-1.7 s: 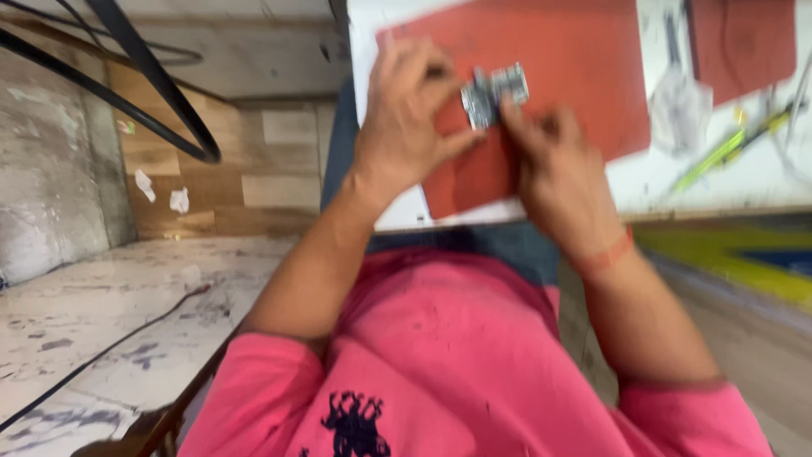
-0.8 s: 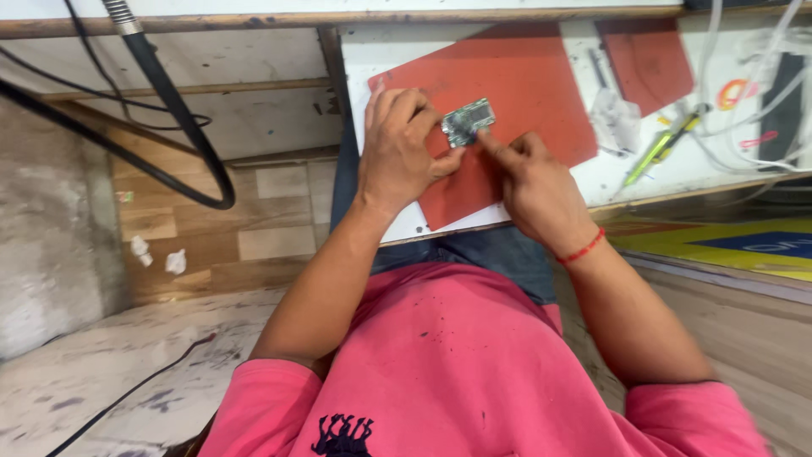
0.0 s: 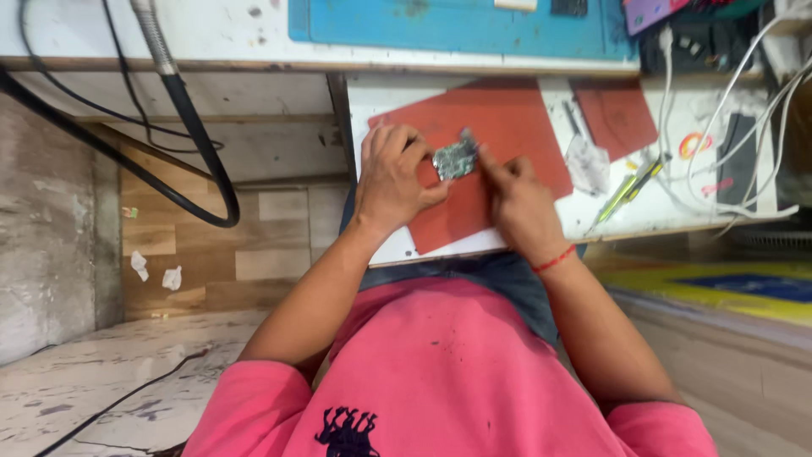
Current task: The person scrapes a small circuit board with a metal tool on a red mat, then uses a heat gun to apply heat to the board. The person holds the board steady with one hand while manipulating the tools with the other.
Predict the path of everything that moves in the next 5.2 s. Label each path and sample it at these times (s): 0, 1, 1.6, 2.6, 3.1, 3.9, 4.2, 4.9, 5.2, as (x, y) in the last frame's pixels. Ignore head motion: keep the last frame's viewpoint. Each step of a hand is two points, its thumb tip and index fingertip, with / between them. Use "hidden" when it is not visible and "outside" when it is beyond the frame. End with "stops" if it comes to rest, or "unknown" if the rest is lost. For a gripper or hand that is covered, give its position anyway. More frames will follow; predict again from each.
small green circuit board: (455, 159) (463, 157) (465, 139) (462, 144) (458, 146) (457, 151) (461, 149) (462, 133) (462, 143)
small brush-like scraping tool: (475, 145) (470, 166) (467, 146) (462, 166) (457, 162) (477, 137) (457, 166) (464, 121) (454, 161)
left hand: (447, 184)/(430, 158) (451, 182)/(432, 152) (453, 168)/(435, 138) (447, 170)/(435, 135) (445, 171)/(428, 136) (450, 180)/(429, 142) (449, 177)/(431, 146) (452, 170)/(435, 138) (450, 175)/(432, 146)
right hand: (498, 189)/(483, 152) (500, 199)/(475, 164) (496, 187)/(479, 148) (508, 192)/(472, 164) (501, 185)/(465, 158) (499, 182)/(483, 145) (497, 199)/(466, 168) (495, 179)/(472, 138) (499, 201)/(468, 164)

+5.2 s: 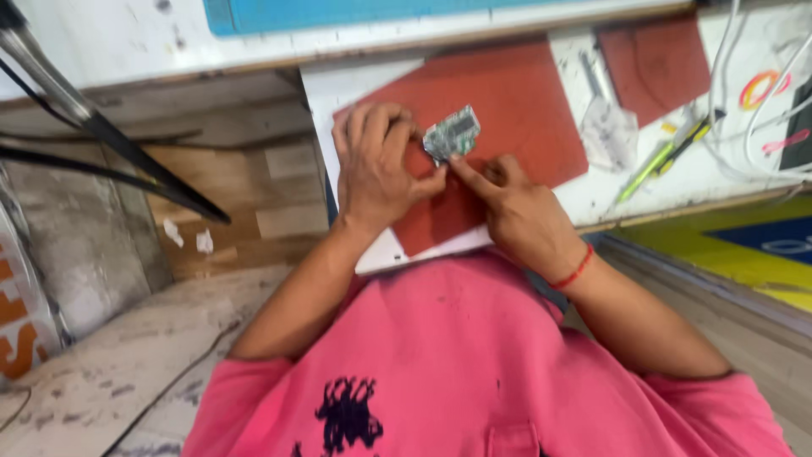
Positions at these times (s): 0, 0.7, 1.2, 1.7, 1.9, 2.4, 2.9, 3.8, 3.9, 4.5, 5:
small green circuit board: (452, 133) (448, 142) (445, 144) (442, 137) (445, 157) (446, 153) (448, 142) (451, 135) (456, 118) (450, 128) (452, 124)
small brush-like scraping tool: (444, 155) (449, 150) (467, 124) (464, 119) (467, 138) (469, 132) (469, 121) (474, 112) (449, 134) (475, 106) (475, 105)
left hand: (441, 171)/(415, 141) (437, 173)/(412, 138) (438, 174)/(413, 145) (433, 169)/(409, 136) (438, 184)/(412, 154) (443, 178)/(414, 141) (438, 183)/(415, 147) (446, 165)/(422, 123) stops
right hand: (500, 199)/(461, 159) (493, 186)/(455, 150) (499, 170)/(475, 131) (495, 172)/(470, 132) (497, 174)/(469, 133) (499, 174)/(475, 129) (506, 182)/(480, 139) (500, 161)/(472, 126) (497, 171)/(466, 135) (505, 165)/(474, 131) (506, 167)/(476, 128)

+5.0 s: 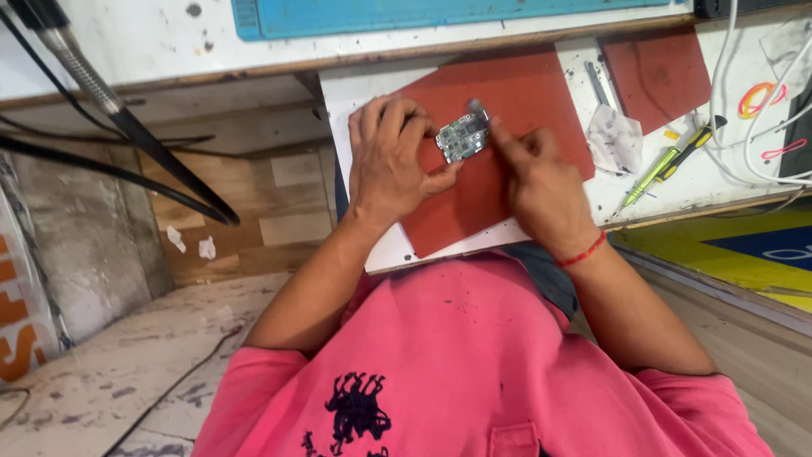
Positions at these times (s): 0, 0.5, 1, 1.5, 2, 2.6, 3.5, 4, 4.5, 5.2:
small brush-like scraping tool: (485, 118) (481, 126) (466, 143) (458, 151) (457, 158) (482, 118) (459, 160) (457, 159) (460, 143) (459, 141)
left hand: (454, 175)/(433, 139) (454, 173)/(432, 140) (453, 167)/(432, 135) (453, 167)/(431, 136) (451, 169)/(429, 135) (452, 170)/(431, 136) (449, 169)/(427, 135) (448, 169)/(427, 137) (386, 136)/(381, 77) (377, 119)/(349, 62)
right hand: (514, 178)/(486, 140) (508, 181)/(483, 142) (509, 180)/(479, 142) (508, 181)/(477, 146) (506, 186)/(471, 151) (511, 178)/(481, 140) (500, 187)/(468, 153) (498, 184)/(468, 150) (487, 177)/(467, 144) (488, 181)/(467, 147)

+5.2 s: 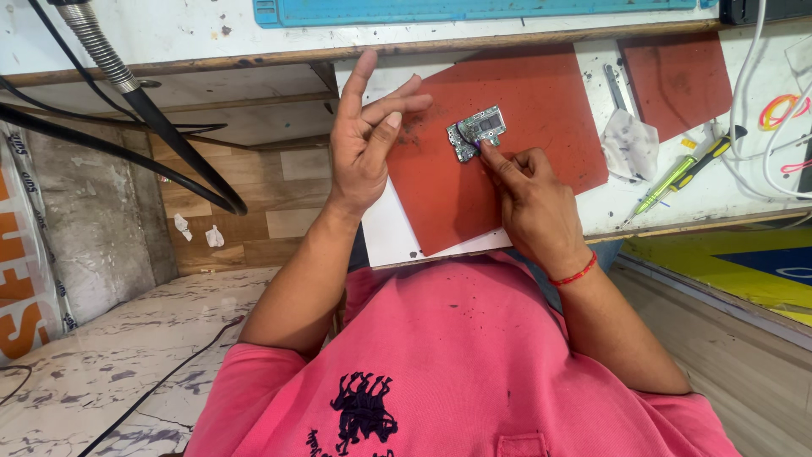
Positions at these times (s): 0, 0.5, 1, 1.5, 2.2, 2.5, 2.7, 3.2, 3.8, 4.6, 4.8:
small green circuit board: (476, 132) (476, 132) (476, 132) (479, 136) (482, 141) (475, 144) (475, 135) (475, 152) (479, 131) stops
small brush-like scraping tool: (475, 140) (475, 141) (479, 140) (484, 145) (482, 150) (497, 135) (494, 125) (500, 129) (478, 140) (469, 147) (469, 144)
left hand: (394, 113)/(369, 54) (398, 117)/(409, 104) (440, 135)/(431, 119) (467, 166)/(453, 123) (468, 169)/(447, 130) (467, 168)/(445, 131) (466, 166)/(444, 136) (468, 177)/(446, 141) (465, 176)/(444, 141) (461, 161)/(442, 131) (461, 163)/(443, 132)
right hand: (502, 182)/(483, 146) (502, 182)/(484, 148) (506, 177)/(490, 143) (515, 180)/(492, 144) (522, 181)/(491, 142) (526, 181)/(497, 138) (522, 183)/(495, 140) (518, 181)/(492, 138) (518, 182)/(492, 140) (509, 184)/(481, 147) (505, 181)/(475, 147)

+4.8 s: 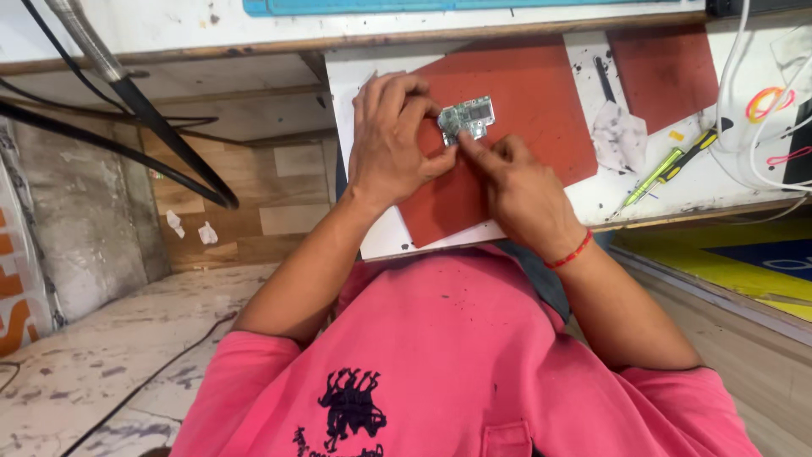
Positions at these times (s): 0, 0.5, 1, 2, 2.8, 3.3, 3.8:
small brush-like scraping tool: (457, 133) (459, 141) (462, 140) (464, 143) (476, 126) (485, 105) (477, 110)
right hand: (493, 171)/(463, 136) (495, 175)/(468, 142) (500, 173)/(468, 135) (505, 172)/(469, 134) (515, 168)/(484, 128) (517, 154)/(494, 113) (513, 158)/(486, 120)

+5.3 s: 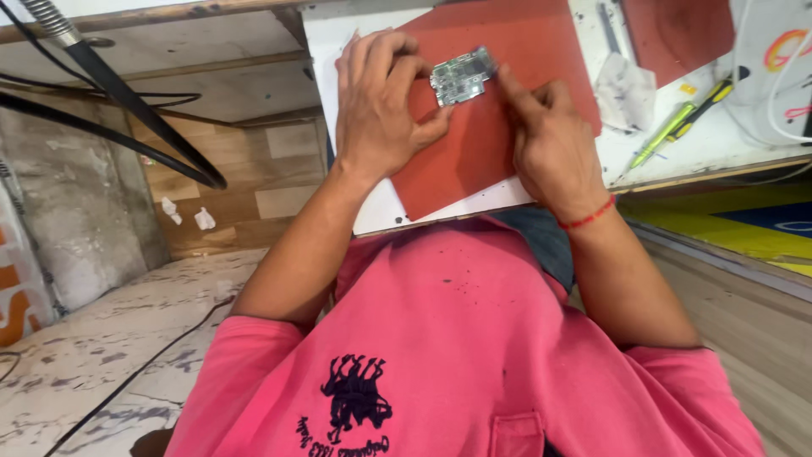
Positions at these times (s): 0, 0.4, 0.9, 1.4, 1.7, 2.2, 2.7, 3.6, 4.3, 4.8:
small green circuit board: (462, 77) (473, 70) (472, 79) (473, 66) (477, 68) (472, 75) (471, 74) (472, 70) stops
small brush-like scraping tool: (492, 67) (461, 96) (469, 94) (478, 78) (466, 94) (461, 99) (467, 102) (472, 81) (484, 61) (480, 77)
right hand: (524, 119)/(504, 75) (499, 136)/(473, 97) (512, 131)/(473, 90) (516, 121)/(481, 80) (510, 134)/(474, 93) (501, 130)/(470, 91) (509, 136)/(475, 97) (515, 132)/(481, 88) (522, 123)/(491, 75) (521, 129)/(487, 82)

